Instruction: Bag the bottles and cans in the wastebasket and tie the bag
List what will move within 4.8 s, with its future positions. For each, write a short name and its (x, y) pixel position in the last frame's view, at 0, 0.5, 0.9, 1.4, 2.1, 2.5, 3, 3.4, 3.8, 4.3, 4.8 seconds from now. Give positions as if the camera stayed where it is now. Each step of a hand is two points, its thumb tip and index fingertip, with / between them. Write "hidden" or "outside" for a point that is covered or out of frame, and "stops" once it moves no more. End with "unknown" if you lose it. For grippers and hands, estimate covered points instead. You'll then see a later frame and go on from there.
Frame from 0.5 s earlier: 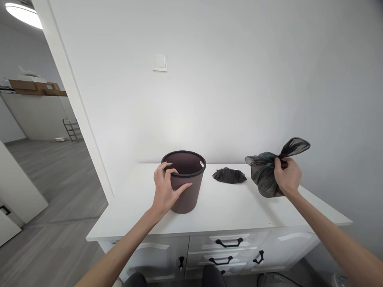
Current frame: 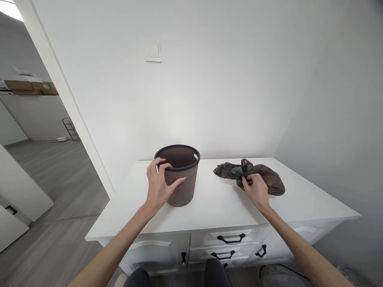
left hand: (182, 177)/(173, 167) (173, 186)/(155, 166) (156, 203)/(150, 193) (158, 204)/(153, 195) (157, 203)/(151, 194) (157, 202)/(152, 193) (158, 201)/(153, 193) (159, 201)/(154, 194) stops
right hand: (244, 177)/(246, 180) (236, 198)/(238, 190) (220, 203)/(218, 202) (221, 203)/(219, 201) (223, 202)/(220, 200) (223, 201)/(220, 199) (223, 200)/(220, 197) (223, 199)/(220, 197) (223, 199)/(219, 196) (214, 191)/(213, 183) (213, 181)/(216, 176)

